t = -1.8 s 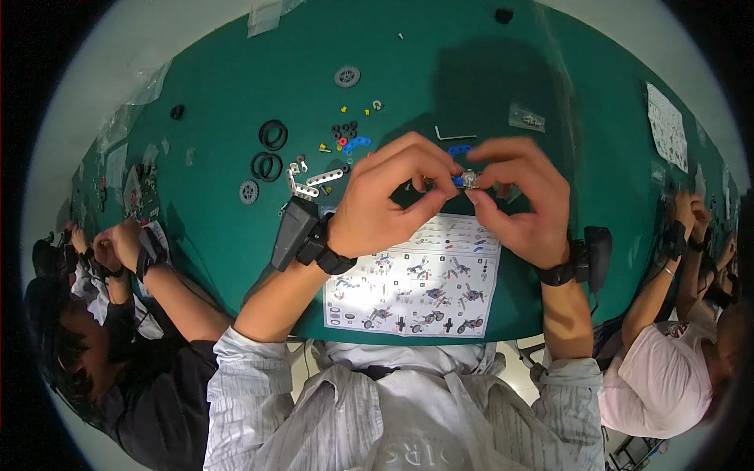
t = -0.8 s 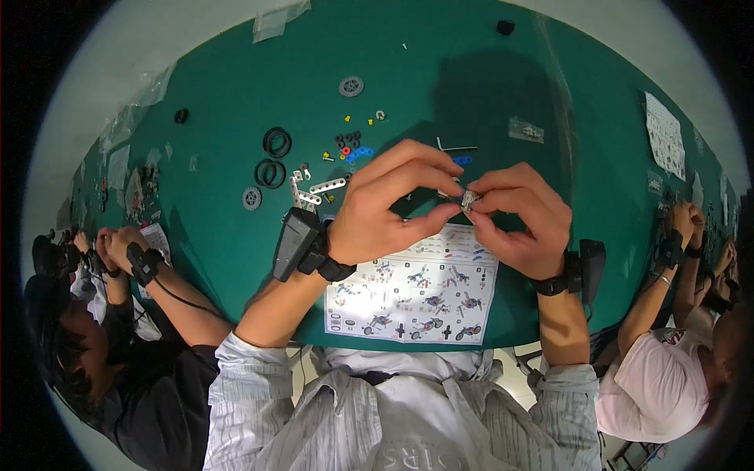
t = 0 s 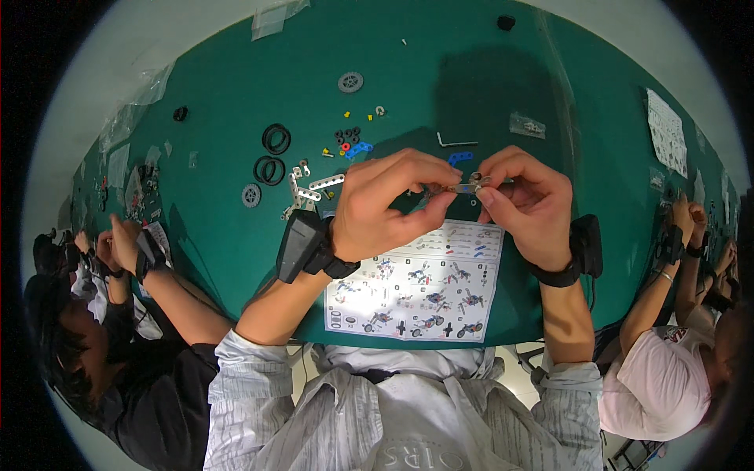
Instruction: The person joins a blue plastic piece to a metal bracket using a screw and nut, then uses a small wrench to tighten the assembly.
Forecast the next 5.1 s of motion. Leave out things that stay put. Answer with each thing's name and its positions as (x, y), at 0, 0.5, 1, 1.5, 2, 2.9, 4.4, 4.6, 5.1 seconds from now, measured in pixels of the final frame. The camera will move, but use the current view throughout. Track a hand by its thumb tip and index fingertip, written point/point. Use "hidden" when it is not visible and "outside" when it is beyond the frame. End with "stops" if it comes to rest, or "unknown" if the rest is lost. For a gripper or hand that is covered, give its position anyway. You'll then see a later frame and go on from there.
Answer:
metal bracket assembly with blue plastic piece: (469, 186) (464, 182) (450, 182) (446, 182) (458, 183) (453, 185) (459, 221) (460, 215) (460, 225)
left hand: (444, 197)/(449, 182) (453, 195)/(451, 179) (452, 198)/(454, 181) (443, 197)/(445, 181) (444, 193)/(445, 174) (441, 199)/(440, 178) (424, 231)/(429, 223) (434, 227)/(437, 220) (437, 234)/(438, 227)
right hand: (478, 198)/(483, 186) (474, 198)/(481, 184) (471, 197)/(477, 184) (466, 198)/(470, 185) (468, 194)/(472, 183) (459, 200)/(464, 188) (480, 206)/(485, 204) (482, 216)/(488, 204) (469, 228)/(474, 217)

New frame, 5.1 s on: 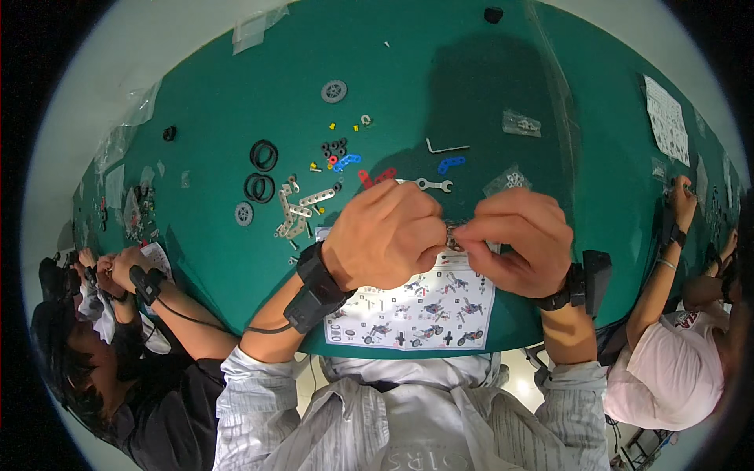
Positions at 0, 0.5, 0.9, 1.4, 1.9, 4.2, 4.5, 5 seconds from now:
metal bracket assembly with blue plastic piece: (452, 237) (451, 232) (450, 228) (442, 188) (445, 192) (449, 190) (454, 206) (423, 195)
left hand: (431, 245)/(430, 239) (428, 248)/(426, 240) (422, 239)/(422, 233) (424, 214)/(427, 201) (425, 220)/(427, 202) (434, 227)/(445, 208) (429, 216)/(446, 199) (427, 208)/(437, 180)
right hand: (462, 240)/(465, 231) (461, 244)/(458, 228) (451, 250)/(456, 226) (456, 214)/(457, 197) (450, 212)/(452, 200) (454, 218)/(452, 210) (465, 209)/(459, 206) (462, 206)/(463, 198)

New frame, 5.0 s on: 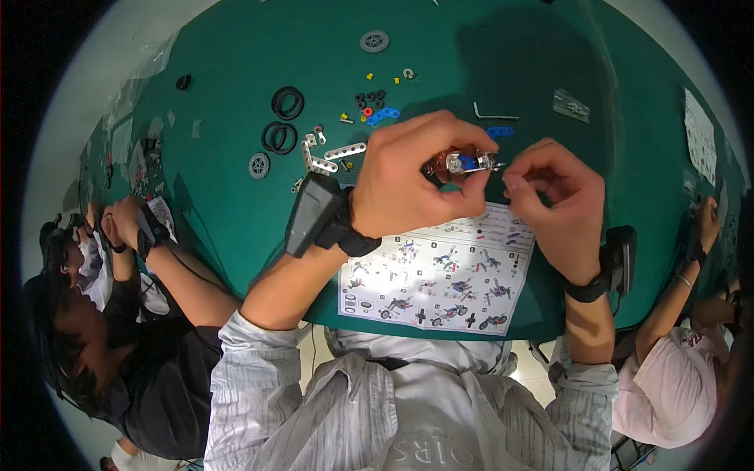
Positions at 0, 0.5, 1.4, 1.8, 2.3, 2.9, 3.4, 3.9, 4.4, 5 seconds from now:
metal bracket assembly with blue plastic piece: (469, 162) (461, 141) (464, 143) (463, 143) (463, 141) (470, 132) (474, 138) (478, 140) (484, 153) (486, 154)
left hand: (470, 178)/(488, 148) (469, 155)/(478, 124) (467, 156)/(476, 129) (469, 153)/(475, 126) (469, 152)/(475, 124) (479, 145)/(482, 118) (480, 149)/(484, 126) (490, 154)/(491, 131) (490, 166)/(497, 141) (490, 165)/(499, 139)
right hand: (507, 181)/(510, 172) (510, 188)/(519, 182) (504, 190)/(505, 182) (504, 193)/(505, 184) (511, 187)/(515, 179) (399, 389)/(404, 386) (347, 306)/(345, 296) (328, 304)/(329, 286) (330, 308)/(328, 289) (359, 343)/(358, 324)

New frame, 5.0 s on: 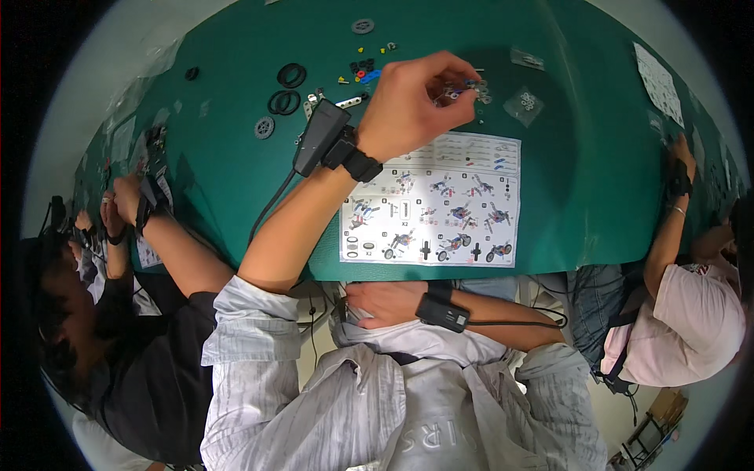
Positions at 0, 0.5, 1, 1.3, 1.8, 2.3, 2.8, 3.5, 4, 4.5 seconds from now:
metal bracket assembly with blue plastic piece: (462, 92) (457, 94) (465, 98) (461, 91) (465, 114) stops
left hand: (467, 100)/(470, 80) (469, 104)/(469, 81) (472, 106)/(473, 85) (464, 103)/(470, 79) (459, 122)/(471, 100) stops
right hand: (362, 325)/(359, 306) (409, 339)/(394, 322) (413, 358)/(412, 347) (511, 109)/(511, 93) (485, 125)/(484, 106) stops

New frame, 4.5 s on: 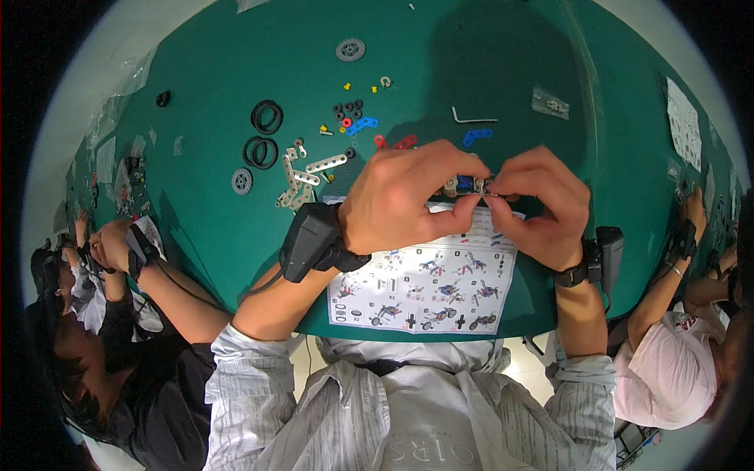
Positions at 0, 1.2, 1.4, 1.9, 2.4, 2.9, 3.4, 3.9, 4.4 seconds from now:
metal bracket assembly with blue plastic piece: (468, 185) (469, 183) (469, 181) (469, 181) (482, 179) (488, 184) (488, 187) (489, 191) (492, 201)
left hand: (461, 198)/(477, 173) (464, 196)/(482, 167) (464, 196)/(479, 169) (467, 199)/(475, 168) (468, 196)/(475, 165) (465, 194)/(469, 168) (463, 201)/(465, 180) (461, 198)/(463, 179) (463, 211)/(473, 186)
right hand: (491, 199)/(495, 187) (493, 200)/(496, 188) (496, 196)/(496, 183) (495, 195)/(501, 184) (506, 194)/(514, 183) (510, 199)/(519, 188) (509, 207)/(517, 196) (509, 207)/(517, 196) (516, 212)/(520, 207)

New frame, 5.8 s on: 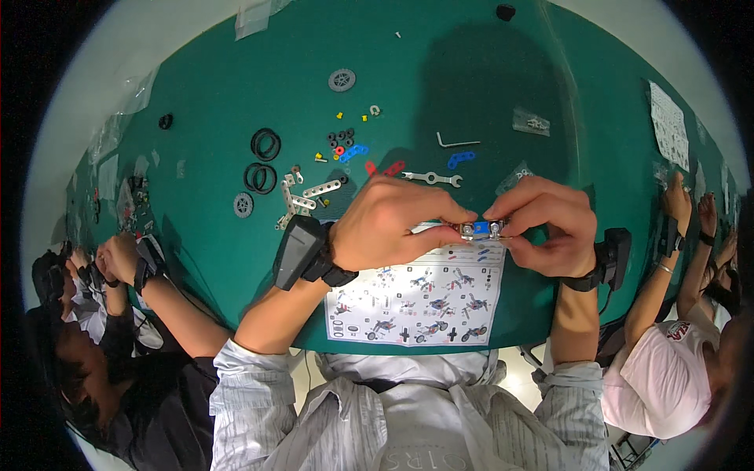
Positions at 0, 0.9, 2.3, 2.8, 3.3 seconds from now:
metal bracket assembly with blue plastic piece: (481, 228) (481, 209) (451, 171) (451, 171) (449, 183)
left hand: (451, 238)/(458, 220) (462, 224)/(465, 211) (443, 186)/(439, 171) (446, 186)/(441, 171) (443, 196)/(441, 183)
right hand: (505, 237)/(508, 232) (493, 222)/(498, 215) unknown

